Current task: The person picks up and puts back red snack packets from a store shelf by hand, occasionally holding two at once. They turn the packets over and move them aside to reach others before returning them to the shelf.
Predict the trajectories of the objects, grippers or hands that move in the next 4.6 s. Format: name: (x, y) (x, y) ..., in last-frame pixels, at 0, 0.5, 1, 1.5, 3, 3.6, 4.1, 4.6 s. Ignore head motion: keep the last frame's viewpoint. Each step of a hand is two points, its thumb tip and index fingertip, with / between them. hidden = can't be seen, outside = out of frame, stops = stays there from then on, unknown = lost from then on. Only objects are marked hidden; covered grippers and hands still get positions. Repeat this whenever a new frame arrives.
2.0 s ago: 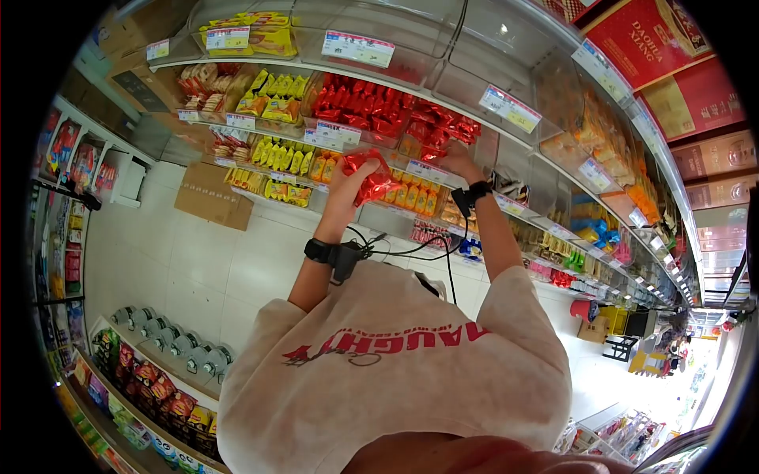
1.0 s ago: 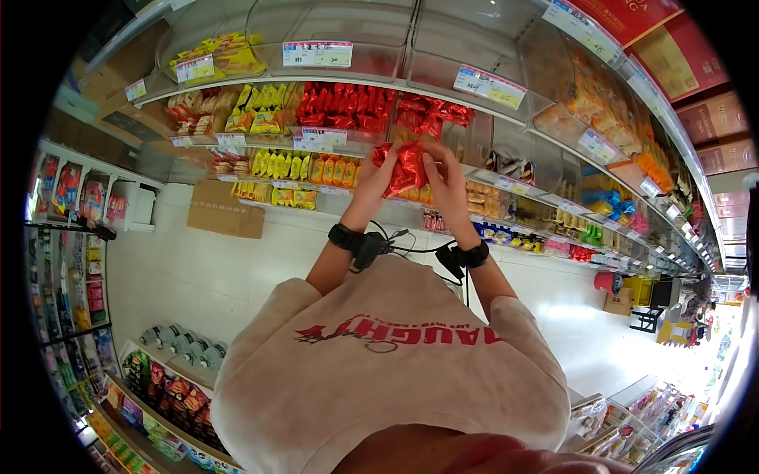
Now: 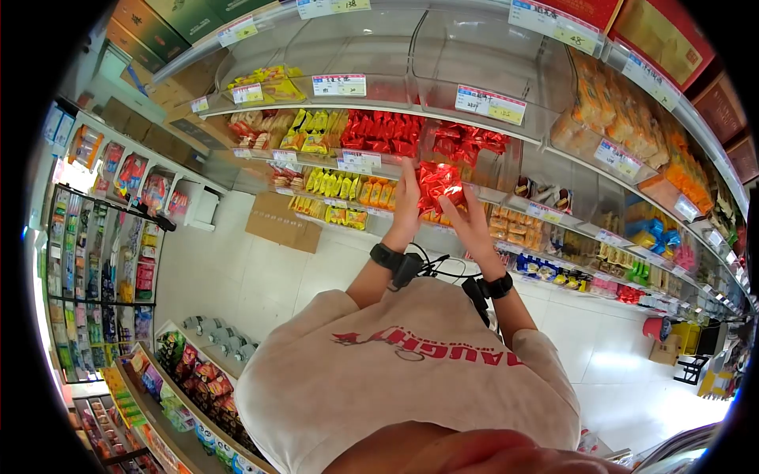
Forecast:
bunch of red snack packets: (439, 186) (450, 200) (398, 186) (329, 170) (388, 177) (366, 151) (332, 136) (338, 133)
left hand: (404, 163)/(427, 164) (433, 188)/(416, 165) (360, 163)/(389, 164) (306, 159)/(320, 150) (354, 159)/(386, 157) (373, 150)/(377, 140) (333, 133)/(342, 126) (330, 133)/(339, 130)
right hand: (441, 201)/(447, 184) (460, 213)/(467, 192) (403, 192)/(408, 174) (331, 180)/(336, 168) (388, 192)/(404, 163) (365, 172)/(388, 137) (327, 156)/(345, 122) (331, 145)/(355, 122)

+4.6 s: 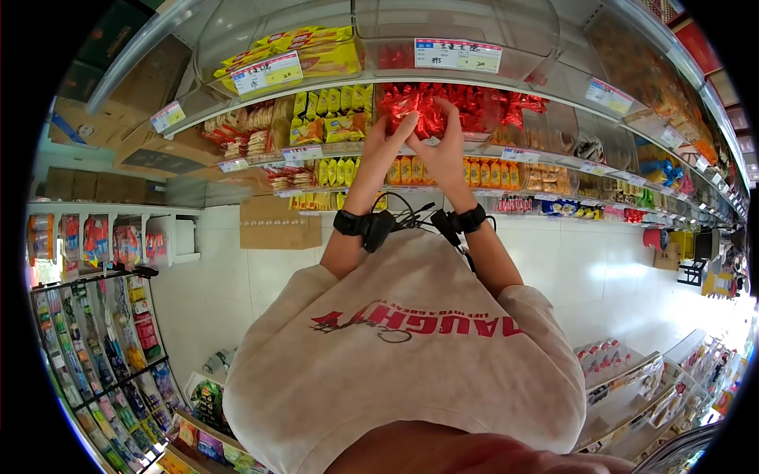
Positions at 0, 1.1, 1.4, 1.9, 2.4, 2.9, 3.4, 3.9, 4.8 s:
bunch of red snack packets: (414, 115) (401, 106) (403, 104) (423, 109) hidden hidden hidden hidden hidden
left hand: (411, 116)/(406, 109) (392, 104)/(388, 89) (386, 103)/(387, 92) (419, 119)/(428, 93) (434, 112)/(433, 96) (504, 163)/(498, 122) (492, 166)/(490, 123) stops
right hand: (406, 130)/(435, 99) (418, 108)/(420, 82) (419, 97)/(428, 79) (425, 129)/(426, 102) (500, 153)/(493, 141) (518, 98)/(523, 93) (512, 83)/(511, 76) (510, 90)/(511, 83) (524, 99)/(531, 89)

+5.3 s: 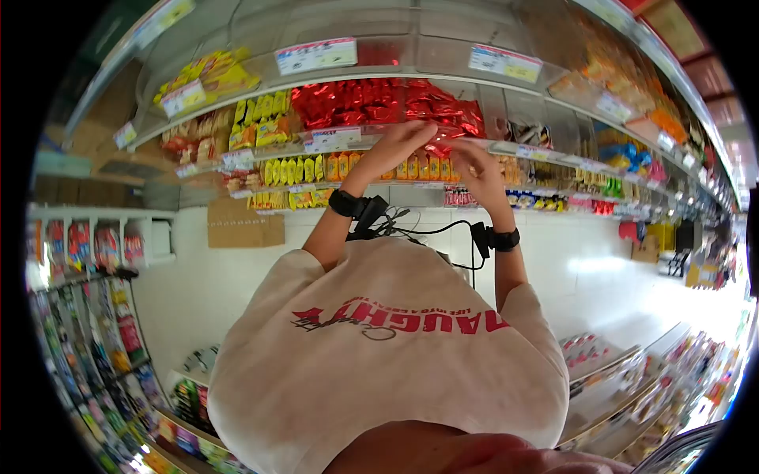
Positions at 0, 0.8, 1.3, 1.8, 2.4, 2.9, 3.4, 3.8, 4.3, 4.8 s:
red snack packet: (440, 142) (407, 154) (334, 150) (344, 152) (382, 124) (394, 146) (366, 144) (350, 160) (325, 169) (316, 165)
red snack packet: hidden hidden hidden (448, 117) (416, 122) (399, 144) hidden hidden hidden hidden
left hand: (434, 132)/(432, 140) (410, 139)/(413, 138) (347, 147)/(347, 136) (351, 147)/(354, 137) (392, 130)/(387, 111) (418, 163)/(411, 131) (380, 142)/(377, 120) (345, 138)/(356, 133) (321, 147)/(330, 142) (327, 153)/(326, 137)
right hand: (449, 159)/(449, 143) (448, 162)/(450, 146) (447, 119)/(447, 98) (446, 120)/(445, 108) (433, 133)/(436, 130) (412, 141)/(408, 127) (385, 158)/(391, 138) (365, 173)/(374, 151) (428, 109)/(431, 95) (432, 111)/(434, 104)

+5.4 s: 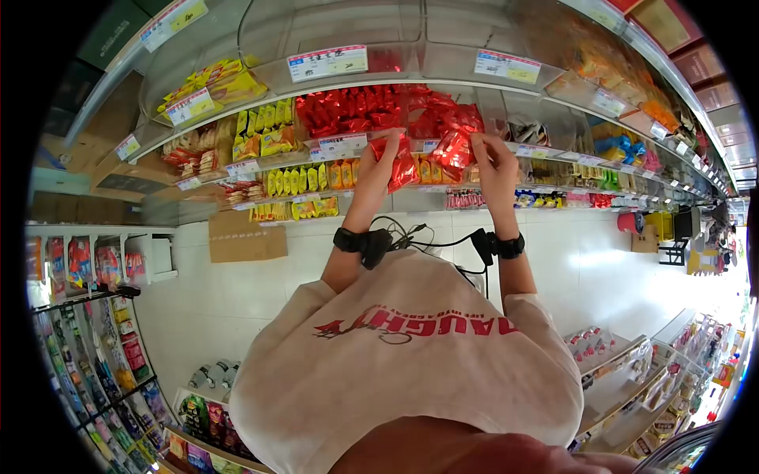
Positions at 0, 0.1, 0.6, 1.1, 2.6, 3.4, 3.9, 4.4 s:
red snack packet: (397, 161) (406, 162) (444, 167) (451, 166) (343, 105) (357, 109) hidden hidden
red snack packet: (452, 152) (469, 135) hidden hidden hidden hidden hidden hidden
left hand: (391, 134)/(400, 133) (397, 131)/(409, 132) (451, 146)/(445, 129) (459, 154)/(449, 131) (333, 120)/(333, 98) (346, 120)/(346, 91) (371, 120)/(362, 98) (367, 96)/(356, 85)
right hand: (474, 140)/(472, 136) (483, 145)/(484, 134) (472, 195)/(470, 179) (465, 180)/(470, 152) (341, 108)/(370, 91) (356, 116)/(367, 83) (393, 137)/(386, 125) (467, 116)/(465, 108)

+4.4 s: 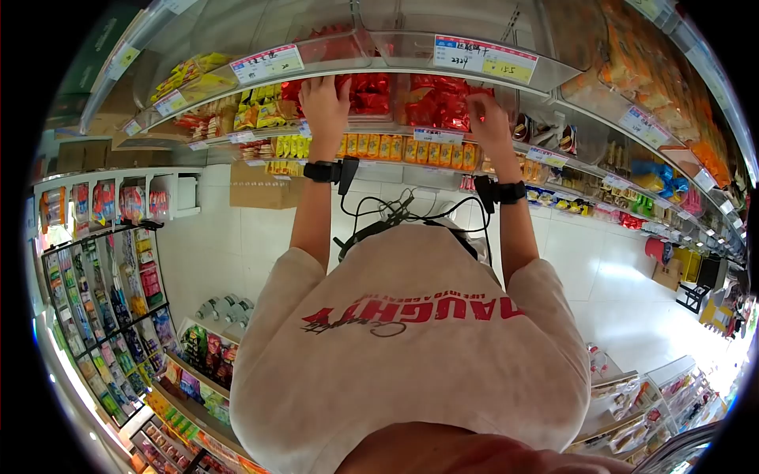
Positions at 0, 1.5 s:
left hand: (348, 78)/(336, 66) (398, 126)/(390, 101)

